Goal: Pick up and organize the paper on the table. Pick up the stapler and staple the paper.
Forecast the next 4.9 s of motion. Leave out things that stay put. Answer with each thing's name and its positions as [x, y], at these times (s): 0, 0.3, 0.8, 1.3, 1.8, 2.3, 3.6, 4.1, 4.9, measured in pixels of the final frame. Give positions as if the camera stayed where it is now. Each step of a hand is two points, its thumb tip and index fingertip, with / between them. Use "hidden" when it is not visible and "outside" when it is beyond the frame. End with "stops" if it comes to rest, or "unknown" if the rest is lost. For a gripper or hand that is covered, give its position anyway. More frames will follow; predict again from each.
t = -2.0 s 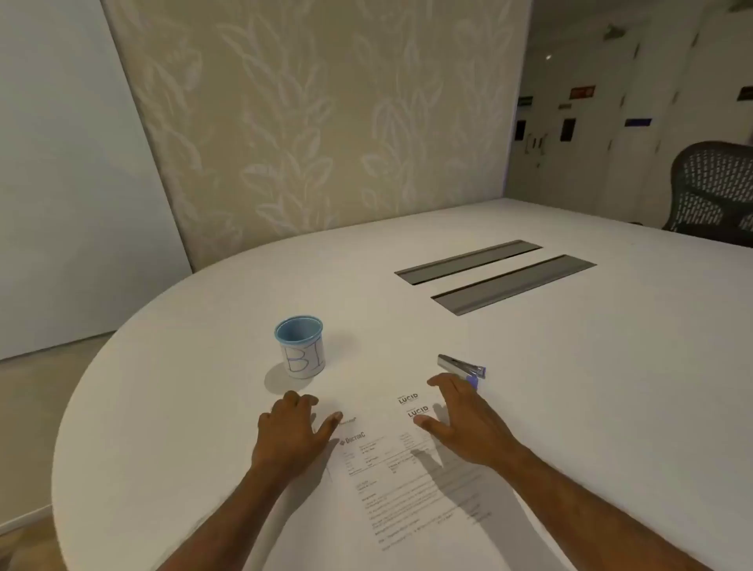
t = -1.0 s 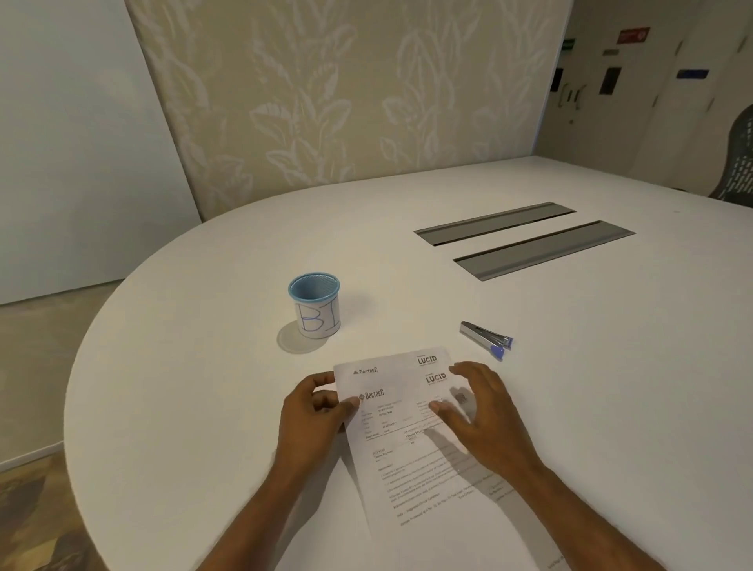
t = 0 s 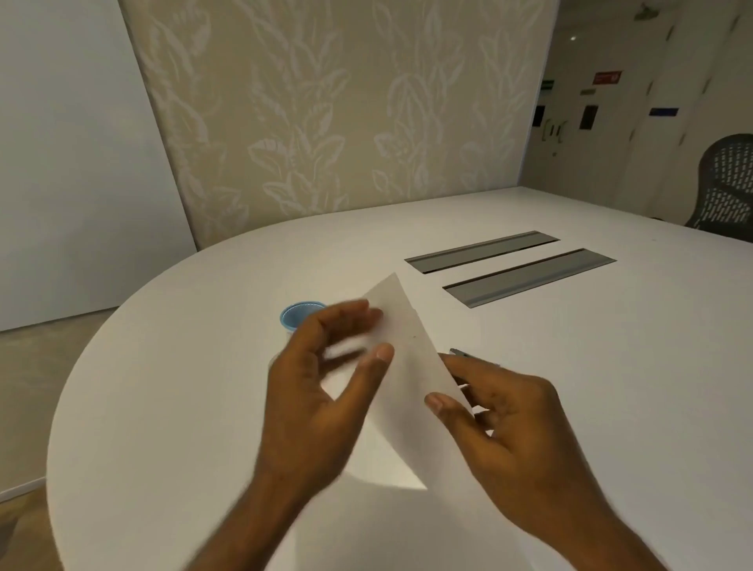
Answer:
white printed paper sheets: [406, 406] [410, 409] [392, 422] [385, 417] [391, 415] [403, 422] [383, 457] [377, 465] [379, 492]
small silver and blue stapler: [473, 359] [473, 359] [473, 359] [473, 359] [471, 364] [497, 327] [443, 367] [442, 373] [434, 373]
tiny metal staple: hidden [427, 283] [418, 312] [403, 326] [399, 336] [407, 334] hidden hidden hidden
left hand: [393, 344]/[370, 306] [422, 284]/[409, 279] [400, 312]/[413, 303] [391, 324]/[402, 315] [391, 330]/[406, 323] [397, 327]/[409, 318] [393, 315]/[402, 317] [389, 329]/[400, 331] [380, 351]/[390, 349]
right hand: [428, 395]/[416, 361] [471, 357]/[440, 322] [449, 365]/[428, 343] [481, 371]/[494, 348] [469, 369]/[471, 366] [512, 319]/[468, 316] [454, 362]/[434, 341] [449, 365]/[432, 347] [432, 379]/[416, 355]

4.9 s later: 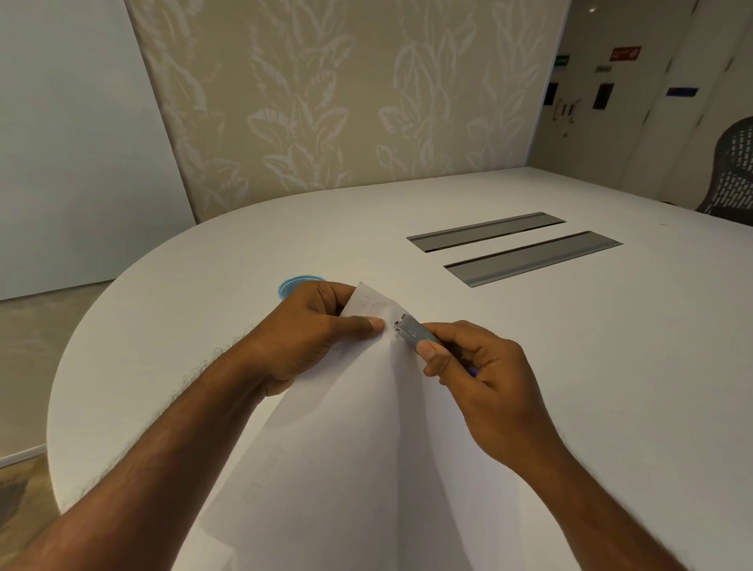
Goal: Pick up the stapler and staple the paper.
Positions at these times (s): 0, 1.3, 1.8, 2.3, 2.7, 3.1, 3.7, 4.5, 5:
white printed paper sheets: [371, 459] [373, 468] [385, 465] [389, 465] [388, 463] [395, 460] [391, 465] stops
small silver and blue stapler: [431, 343] [425, 370] [434, 364] [435, 357] [439, 365] [471, 344] [430, 367] [435, 369] [440, 368]
left hand: [376, 322]/[387, 320] [374, 321]/[384, 320] [388, 333]/[395, 319] [393, 339]/[397, 321] [393, 337]/[399, 321] [384, 342]/[389, 326] [388, 344]/[390, 325] [392, 345]/[393, 325] [395, 342]/[398, 324]
right hand: [428, 349]/[413, 326] [420, 378]/[413, 344] [429, 365]/[419, 342] [433, 355]/[420, 337] [453, 345]/[423, 356] [483, 318]/[450, 331] [434, 351]/[416, 349] [438, 349]/[417, 357] [455, 349]/[411, 361]

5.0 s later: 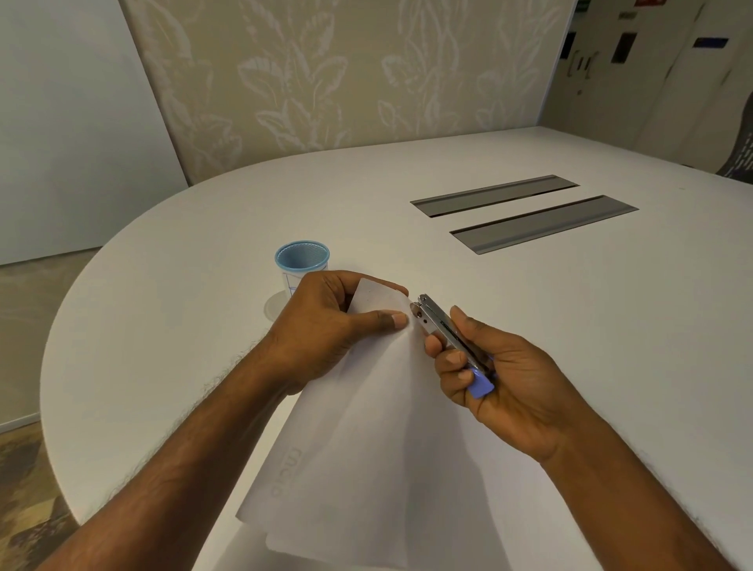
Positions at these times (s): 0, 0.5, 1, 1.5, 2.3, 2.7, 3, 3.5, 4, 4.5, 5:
white printed paper sheets: [400, 447] [398, 444] [398, 447] [403, 435] [455, 318] [476, 317] [443, 418] [469, 409] [462, 407] [463, 432] [458, 440]
small silver and blue stapler: [453, 341] [453, 337] [442, 345] [495, 324] [552, 254] [538, 300] [467, 422] [442, 412] [427, 412] [400, 388] [390, 390]
left hand: [402, 312]/[405, 293] [389, 303]/[393, 288] [393, 298]/[392, 275] [400, 310]/[401, 280] [437, 211]/[433, 170] [405, 275]/[413, 244] [374, 370]/[383, 366] [355, 407]/[361, 402] [352, 368]/[356, 362] stops
right hand: [473, 321]/[421, 333] [446, 341]/[440, 323] [427, 354]/[427, 316] [464, 329]/[478, 295] [518, 266]/[529, 227] [539, 288]/[531, 265] [465, 419]/[456, 403] [419, 418]/[420, 408] [408, 407]/[409, 400] [381, 389]/[386, 377] [372, 388]/[374, 381]

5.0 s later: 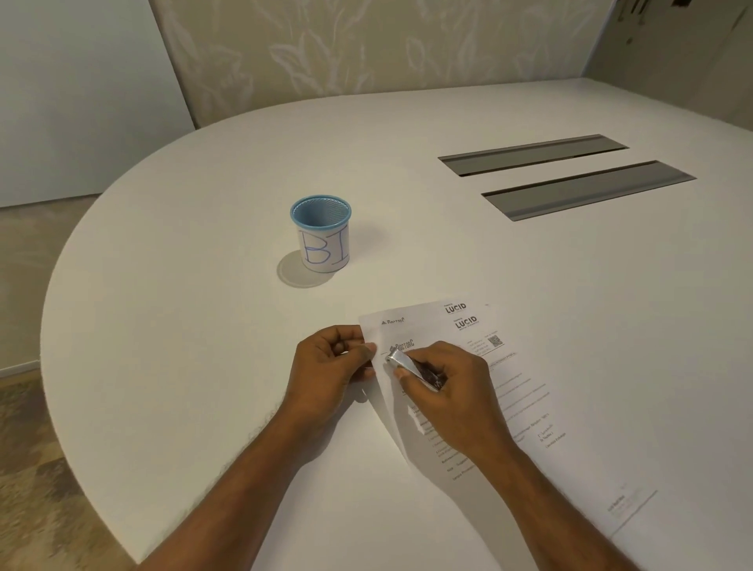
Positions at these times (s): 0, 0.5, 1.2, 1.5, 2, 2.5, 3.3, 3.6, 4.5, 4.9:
white printed paper sheets: [492, 430] [491, 427] [484, 419] [486, 419] [492, 423] [489, 416] [491, 412] [490, 415] stops
small silver and blue stapler: [416, 370] [410, 364] [399, 354] [405, 361] [401, 361] [398, 352] [402, 359] [399, 355] [397, 352] [400, 359]
right hand: [397, 366]/[398, 358] [392, 360]/[395, 358] [385, 356]/[394, 353] [390, 360]/[398, 361] [387, 360]/[394, 359] [396, 357]/[399, 335] [391, 359]/[393, 355] [387, 359]/[396, 354] [384, 356]/[394, 350] [390, 362]/[397, 358]

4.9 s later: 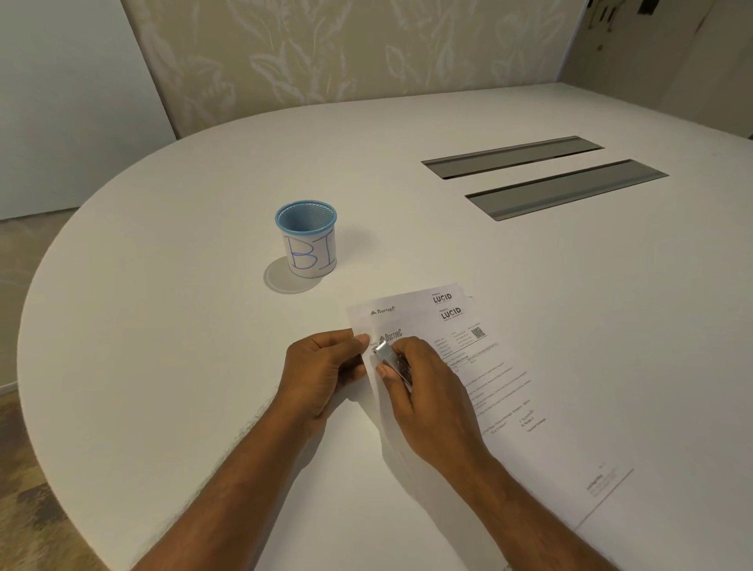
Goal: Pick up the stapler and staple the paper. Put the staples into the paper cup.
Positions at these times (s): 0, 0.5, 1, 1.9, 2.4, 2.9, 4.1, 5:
white printed paper sheets: [476, 410] [478, 405] [472, 403] [456, 435] [464, 432] stops
small silver and blue stapler: [391, 360] [390, 357] [389, 348] [453, 362] [474, 362] [468, 362] [475, 377] [475, 377]
left hand: [366, 340]/[368, 339] [371, 340]/[379, 340] [370, 337]/[378, 342] [354, 346]/[363, 348] [354, 347]/[330, 311] [368, 352]/[366, 335] [395, 366]/[383, 352] [396, 368]/[384, 350]
right hand: [380, 363]/[388, 359] [374, 363]/[386, 352] [381, 352]/[384, 361] [440, 337]/[425, 348] [462, 362]/[463, 360] [453, 345]/[458, 342] [426, 318]/[417, 323] [409, 331]/[415, 330]

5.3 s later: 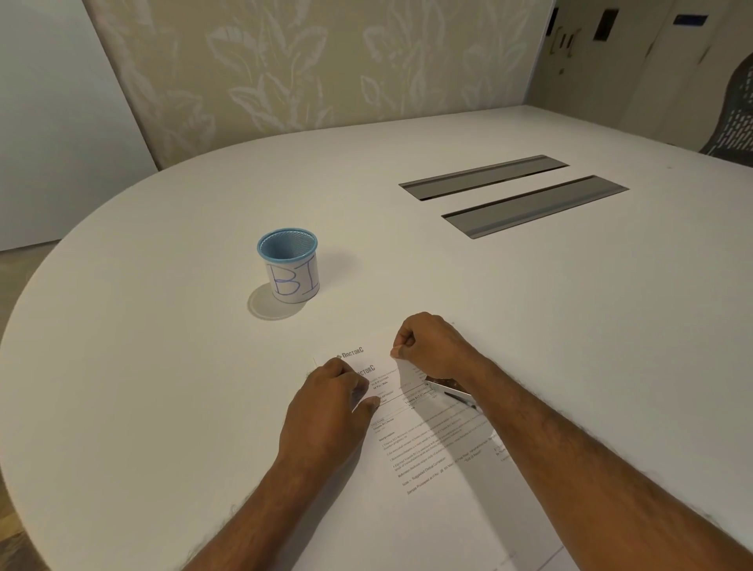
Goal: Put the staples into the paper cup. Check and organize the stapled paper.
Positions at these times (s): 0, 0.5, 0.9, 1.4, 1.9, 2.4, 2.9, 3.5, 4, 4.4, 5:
white printed paper sheets: [449, 451] [449, 451] [449, 451] [449, 451] [449, 451] [449, 451] [449, 451] [449, 451] [451, 433] [432, 398] [448, 268]
small silver and blue stapler: [454, 393] [454, 393] [454, 393] [454, 393] [454, 393] [454, 393] [481, 337] [489, 325] [503, 323] hidden hidden
left hand: [381, 389]/[369, 372] [381, 381]/[373, 364] [365, 366]/[359, 351] [350, 358]/[347, 341] [350, 361]/[344, 343] [353, 370]/[337, 342] [382, 394]/[348, 348] [382, 395]/[356, 333] [365, 359]/[337, 300] [360, 331]/[359, 309] [352, 218]/[350, 194]
right hand: [393, 351]/[398, 351] [394, 340]/[394, 340] [324, 252]/[318, 251] [297, 246]/[286, 241] [300, 234]/[290, 233] [431, 378]/[438, 360] [472, 343]/[474, 339] [477, 352]/[481, 326] [461, 365]/[484, 333] [482, 335]/[474, 321] [554, 244]/[562, 231]

